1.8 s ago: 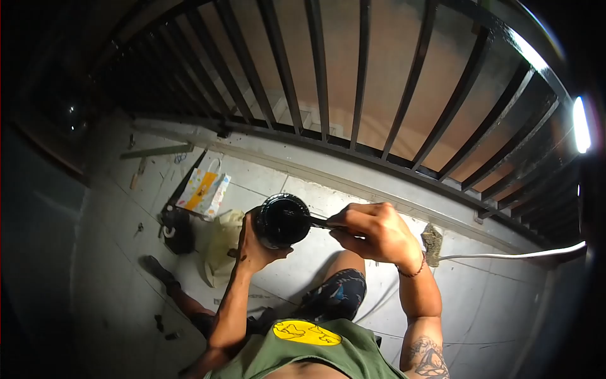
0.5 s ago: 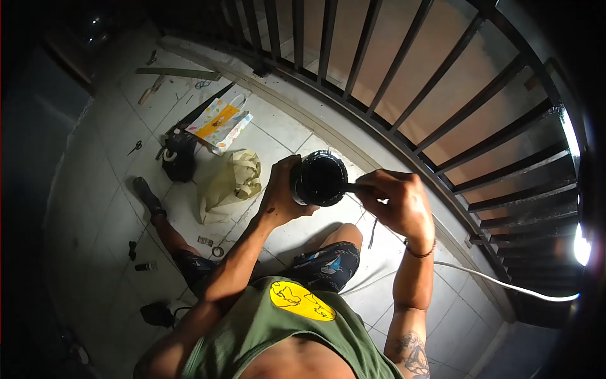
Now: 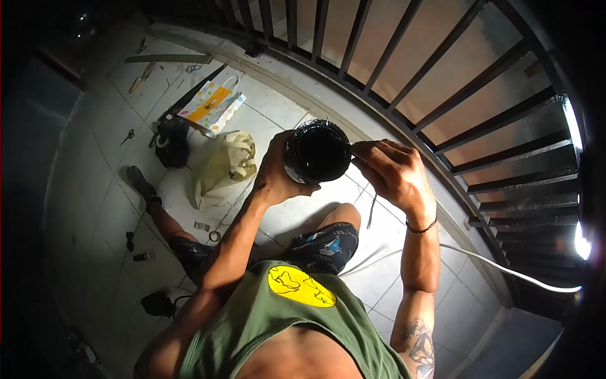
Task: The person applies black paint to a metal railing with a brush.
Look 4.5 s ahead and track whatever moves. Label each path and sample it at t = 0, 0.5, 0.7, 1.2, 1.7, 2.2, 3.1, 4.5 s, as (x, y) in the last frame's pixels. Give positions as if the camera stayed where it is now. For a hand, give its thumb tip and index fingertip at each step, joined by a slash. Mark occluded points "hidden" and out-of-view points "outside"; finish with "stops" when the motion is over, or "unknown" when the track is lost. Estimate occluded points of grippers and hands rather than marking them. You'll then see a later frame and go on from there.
can of black paint: (317, 153) (335, 147) (364, 134) (393, 106) (380, 109) (389, 118) (407, 134) (407, 105)
paintbrush: (351, 151) (375, 155) (417, 146) (445, 127) (420, 133) (438, 140) (451, 159) (467, 140)
left hand: (313, 189)/(295, 133) (328, 184)/(316, 123) (359, 167)/(349, 117) (392, 134)/(377, 96) (381, 137)/(369, 99) (389, 146)/(380, 104) (403, 161)/(398, 117) (411, 139)/(394, 92)
right hand: (359, 162)/(360, 152) (381, 170)/(381, 160) (432, 160)/(436, 155) (453, 140)/(456, 138) (428, 134)/(428, 137) (446, 142)/(445, 144) (458, 159)/(457, 163) (469, 149)/(474, 146)

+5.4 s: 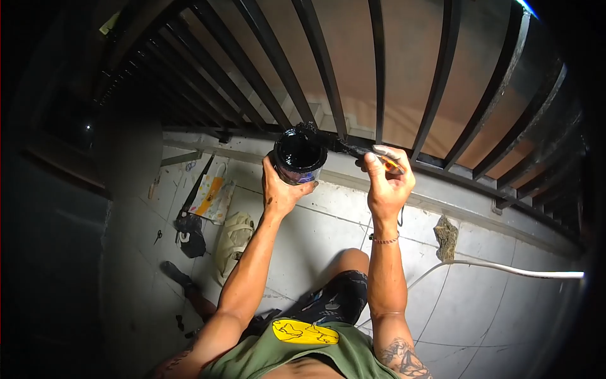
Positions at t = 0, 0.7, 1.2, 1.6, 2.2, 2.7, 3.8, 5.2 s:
can of black paint: (299, 155) (315, 143) (311, 140) (308, 150) (286, 140) (248, 163) (225, 193) (244, 223)
paintbrush: (350, 149) (358, 145) (349, 132) (347, 148) (321, 126) (270, 11) (301, 67) (278, 92)
left hand: (314, 183)/(281, 154) (329, 168)/(296, 142) (327, 163)/(293, 141) (324, 171)/(293, 149) (304, 159)/(269, 140) (269, 181)/(234, 166) (242, 208)/(212, 193) (256, 244)/(232, 220)
right hand: (363, 157)/(369, 150) (371, 146)/(374, 143) (377, 145)/(376, 145) (366, 152)/(366, 153) (349, 130)/(347, 132) (306, 35)/(296, 37) (331, 78)/(327, 82) (294, 108)/(286, 102)

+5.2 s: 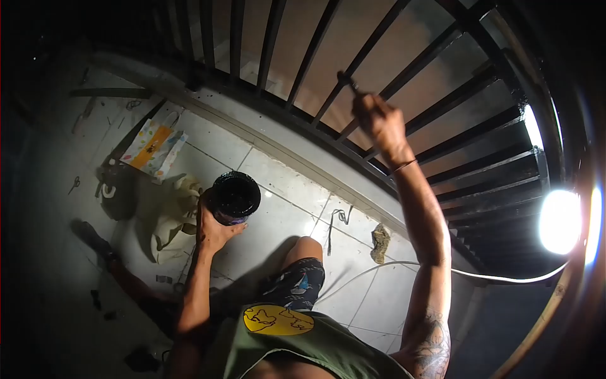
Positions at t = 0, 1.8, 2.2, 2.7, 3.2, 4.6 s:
can of black paint: (233, 198) (221, 205) (221, 206) (226, 207) (224, 207) (201, 222)
paintbrush: (353, 87) (345, 93) (324, 142) (322, 125) (341, 111) (302, 137)
left hand: (243, 225)/(217, 191) (229, 232)/(203, 196) (227, 232)/(202, 197) (232, 234)/(208, 199) (230, 233)/(207, 199) (212, 246)/(186, 214)
right hand: (358, 110)/(358, 102) (348, 113)/(348, 108) (323, 149)/(323, 143) (320, 150)/(322, 147) (339, 133)/(342, 128) (300, 153)/(307, 146)

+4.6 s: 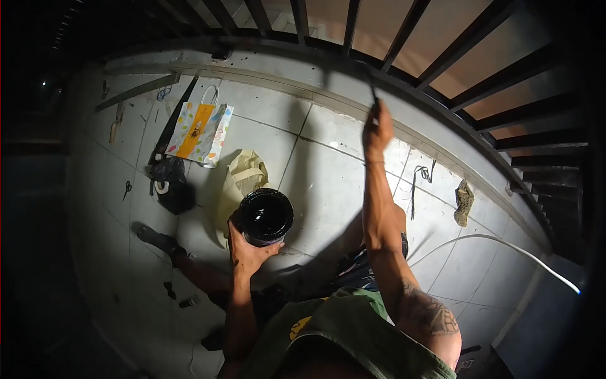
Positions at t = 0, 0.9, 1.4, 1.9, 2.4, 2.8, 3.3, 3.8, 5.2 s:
can of black paint: (263, 217) (214, 219) (209, 225) (216, 223) (225, 220) (222, 221) (227, 221) (233, 220) (312, 244)
paintbrush: (372, 89) (339, 77) (317, 76) (394, 103) (397, 109) (420, 116) (401, 73) (438, 15) (433, 108)
left hand: (280, 243)/(243, 210) (231, 239)/(202, 216) (225, 240)/(197, 221) unknown
right hand: (373, 109)/(381, 100) (341, 96)/(347, 88) (308, 88)/(316, 82) (390, 120)/(394, 115) (389, 121)/(397, 115) (412, 131)/(419, 126) (407, 100)/(409, 89) (454, 41)/(454, 31) (438, 132)/(438, 117)

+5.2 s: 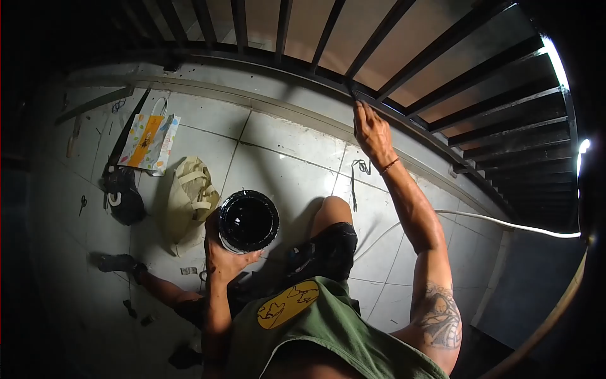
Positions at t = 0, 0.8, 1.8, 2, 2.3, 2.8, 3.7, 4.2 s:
can of black paint: (247, 223) (259, 218) (264, 220) (266, 219) (271, 216) stops
paintbrush: (353, 94) (419, 36) (411, 44) (416, 29) (434, 7) outside (406, 63) (422, 20)
left hand: (262, 251)/(228, 212) (271, 249)/(238, 207) (275, 249)/(241, 210) (277, 249)/(244, 207) (280, 248)/(249, 205) stops
right hand: (360, 114)/(358, 100) (426, 56)/(430, 56) (436, 47)/(436, 48) (430, 44)/(432, 39) (439, 45)/(443, 30) (456, 14)/(461, 5) (429, 75)/(430, 73) (444, 24)/(445, 23)

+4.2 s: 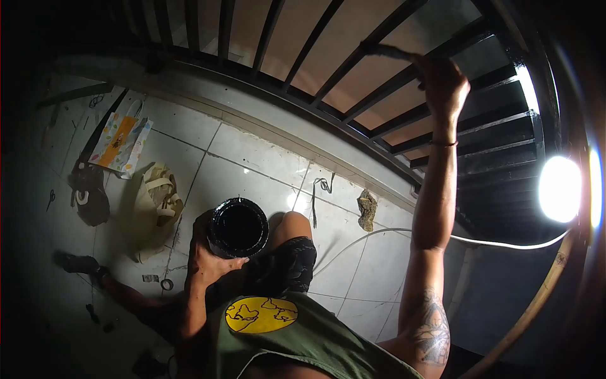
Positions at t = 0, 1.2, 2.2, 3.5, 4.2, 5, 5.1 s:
can of black paint: (237, 229) (237, 227) (239, 228) (208, 203) (213, 206) (202, 203) (200, 204)
paintbrush: (398, 54) (368, 82) (461, 6) outside outside outside (391, 14)
left hand: (244, 260)/(217, 218) (247, 260)/(218, 213) (248, 259)/(218, 211) (207, 231)/(192, 187) (210, 235)/(196, 194) (202, 231)/(185, 188) (202, 231)/(184, 188)
right hand: (418, 59)/(420, 58) (377, 97)/(376, 87) (457, 41)/(459, 30) outside (371, 6)/(375, 5) (387, 19)/(394, 13) (380, 39)/(382, 30)

